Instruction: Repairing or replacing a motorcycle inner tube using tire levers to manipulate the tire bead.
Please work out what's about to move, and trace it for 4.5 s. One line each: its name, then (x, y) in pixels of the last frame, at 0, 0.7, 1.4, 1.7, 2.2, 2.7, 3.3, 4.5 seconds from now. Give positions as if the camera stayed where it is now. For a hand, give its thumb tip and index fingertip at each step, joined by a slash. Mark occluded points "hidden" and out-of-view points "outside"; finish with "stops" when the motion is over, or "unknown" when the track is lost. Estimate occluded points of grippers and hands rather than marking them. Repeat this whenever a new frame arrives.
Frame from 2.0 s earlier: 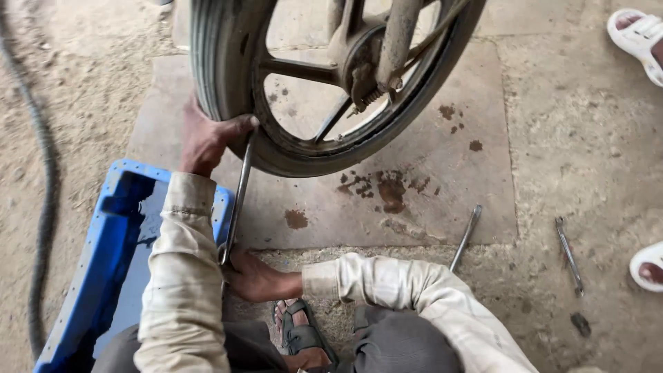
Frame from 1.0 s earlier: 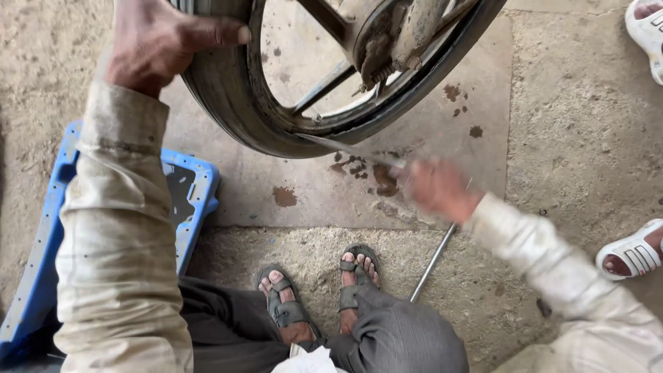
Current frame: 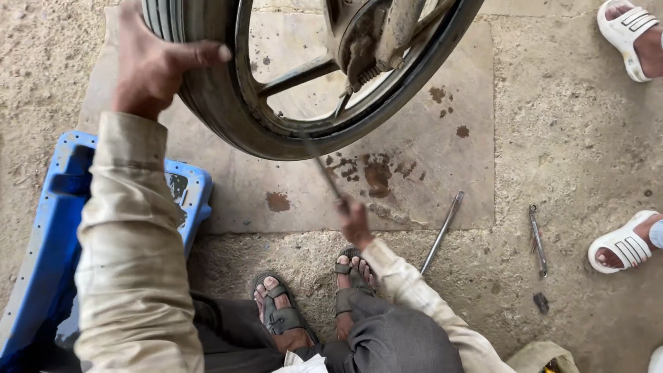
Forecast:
steel tire lever: (328, 178) (323, 158) (359, 166) (364, 135) (263, 210) (260, 187) (370, 136) (382, 137)
motorcycle wheel with tire: (321, 47) (324, 44) (316, 44) (313, 53) (322, 58) (334, 56) (323, 62) (324, 61)
left hand: (220, 56)/(165, 4) (223, 41)/outside (220, 68)/(199, 28) (225, 84)/(204, 50) (227, 70)/(196, 24) (231, 70)/(158, 9) (242, 114)/(212, 74) (238, 109)/(194, 76)
right hand: (337, 197)/(334, 209) (348, 201)/(350, 201) (386, 186)/(389, 183) (407, 138)/(419, 141) (253, 255)/(253, 256) (263, 236)/(265, 234) (407, 141)/(424, 144) (411, 142)/(437, 154)

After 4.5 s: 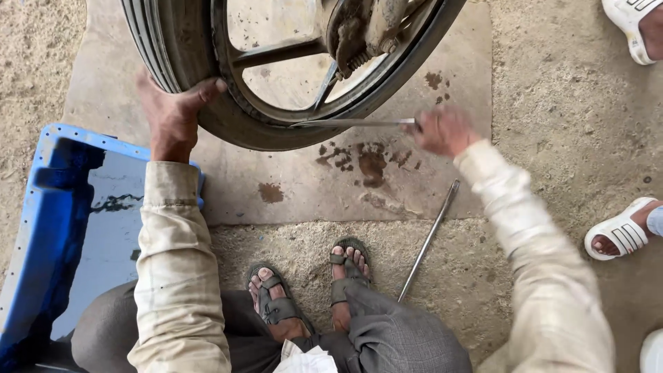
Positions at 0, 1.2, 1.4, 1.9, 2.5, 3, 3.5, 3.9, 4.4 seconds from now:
steel tire lever: (371, 122) (371, 141) (374, 120) (272, 192) (334, 176) (412, 138) (372, 147) (371, 128) (278, 209)
motorcycle wheel with tire: (306, 39) (308, 45) (312, 48) (324, 38) (335, 12) (327, 18) (319, 37) (315, 44) (323, 57)
left hand: (216, 89)/(171, 55) (229, 96)/(204, 70) (231, 100)/(211, 72) (224, 38)/outside (239, 99)/(222, 59) (234, 105)/(219, 66) (230, 116)/(212, 78) (222, 119)/(204, 86) (225, 102)/(205, 70)
right hand: (399, 127)/(426, 139) (398, 147)/(407, 152) (404, 129)/(436, 130) (268, 235)/(268, 234) (348, 199)/(345, 209) (419, 166)/(407, 163) (398, 154)/(406, 147) (387, 128)/(400, 128) (286, 244)/(282, 247)

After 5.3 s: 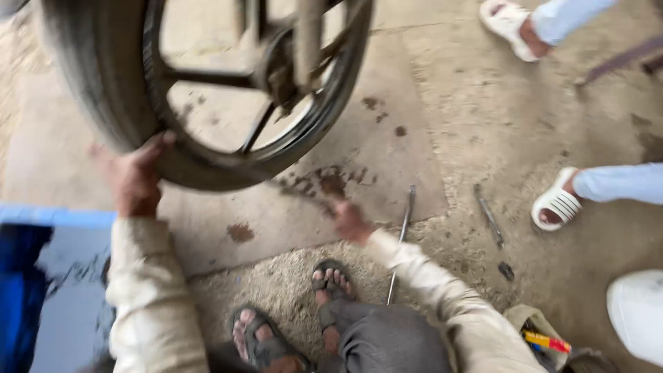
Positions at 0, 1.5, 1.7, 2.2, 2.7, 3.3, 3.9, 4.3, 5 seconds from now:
steel tire lever: (311, 200) (272, 231) (266, 236) (277, 234) (273, 255) (268, 255) (260, 239) (287, 255) (264, 297)
motorcycle wheel with tire: (238, 64) (286, 86) (269, 82) (270, 68) (287, 73) (291, 83) (299, 83) (259, 83) (260, 75)
left hand: (162, 140)/(137, 111) (201, 136)/(164, 117) (197, 132)/(163, 109) (188, 141)/(143, 119) (217, 172)/(193, 160) (196, 82)/(146, 72) (207, 107)/(152, 80) (167, 129)/(87, 108) (177, 140)/(103, 122)
right hand: (318, 217)/(318, 212) (270, 255)/(277, 256) (262, 267)/(277, 277) (261, 276)/(286, 287) (235, 266)/(248, 289) (229, 255)/(239, 279) (211, 237)/(221, 258) (262, 260)/(269, 278) (220, 315)/(248, 326)

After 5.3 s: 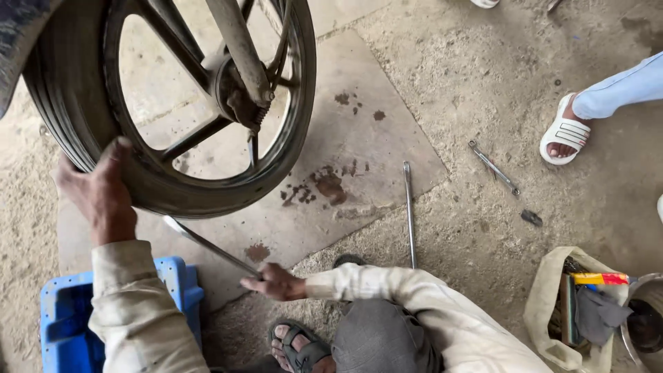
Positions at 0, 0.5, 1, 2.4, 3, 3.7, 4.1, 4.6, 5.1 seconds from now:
steel tire lever: (220, 252) (347, 220) (334, 197) (290, 177) (227, 155) (220, 225) (224, 245) (220, 277) (207, 279)
motorcycle wheel with tire: (192, 88) (182, 90) (186, 98) (183, 109) (172, 118) (186, 125) (189, 126) (203, 125) (206, 120)
left hand: (119, 138)/(83, 126) (116, 131)/(55, 115) (127, 125)/(49, 107) (134, 171)/(60, 164) (138, 187)/(97, 168) (135, 182)/(88, 169) (136, 189)/(95, 175) (141, 193)/(92, 181) (140, 182)/(100, 176)
right hand: (245, 281)/(268, 289) (364, 228)/(375, 227) (283, 82)/(321, 65) (344, 189)/(347, 192) (274, 143)/(284, 139) (275, 232)/(290, 247) (265, 259)/(276, 274) (222, 313)/(240, 324) (195, 312)/(210, 327)

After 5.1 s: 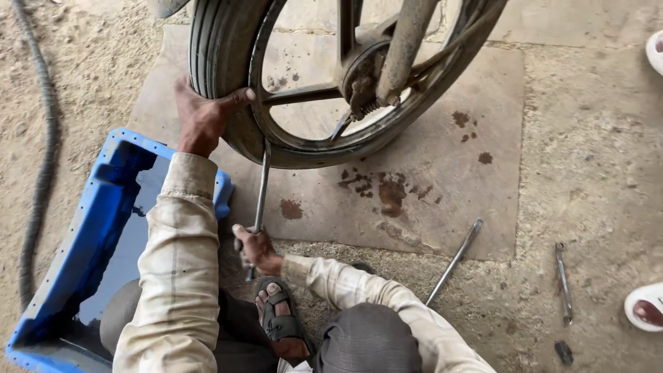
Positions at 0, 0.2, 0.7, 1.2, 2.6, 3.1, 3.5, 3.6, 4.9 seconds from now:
steel tire lever: (260, 207) (270, 213) (286, 190) (365, 192) (367, 174) (294, 203) (291, 198) (282, 195) (474, 220)
motorcycle wheel with tire: (342, 64) (338, 65) (346, 68) (328, 57) (324, 61) (331, 67) (338, 60) (325, 47) (343, 45)
left hand: (254, 94)/(226, 69) (260, 82)/(236, 58) (280, 67)/(247, 29) (265, 77)/(211, 35) (261, 83)/(227, 60) (272, 97)/(226, 66) (266, 113)/(242, 97) (257, 89)/(208, 81) (252, 4)/outside
right hand: (236, 223)/(240, 243) (250, 226)/(258, 249) (268, 210)/(277, 230) (375, 236)/(380, 238) (385, 193)/(397, 200) (279, 231)/(280, 237) (271, 230)/(277, 228) (268, 235)/(272, 233) (420, 221)/(429, 216)

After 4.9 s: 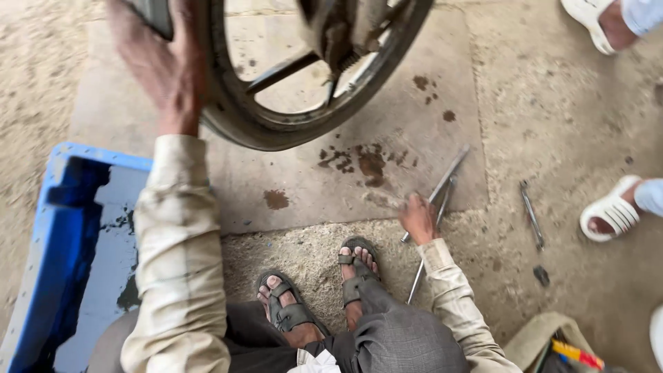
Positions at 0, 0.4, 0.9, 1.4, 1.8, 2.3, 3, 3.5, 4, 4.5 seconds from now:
motorcycle wheel with tire: (295, 39) (306, 39) (312, 34) (287, 35) (298, 38) (283, 27) (283, 20) (284, 37) (289, 26) (282, 25)
left hand: (187, 4)/outside (179, 4)/outside (181, 8)/outside (199, 54)/(141, 27) (233, 87)/(191, 56) (230, 77)/(192, 41) (224, 72)/(204, 49) (225, 78)/(206, 63) (219, 75)/(200, 62) (213, 84)/(176, 72)
right hand: (391, 202)/(398, 195) (243, 142)/(248, 105) (243, 136)/(250, 116) (322, 178)/(327, 163) (317, 143)/(320, 130) (284, 102)/(286, 108) (289, 108)/(293, 93) (295, 124)/(303, 93) (297, 126)/(301, 97) (278, 120)/(286, 84)

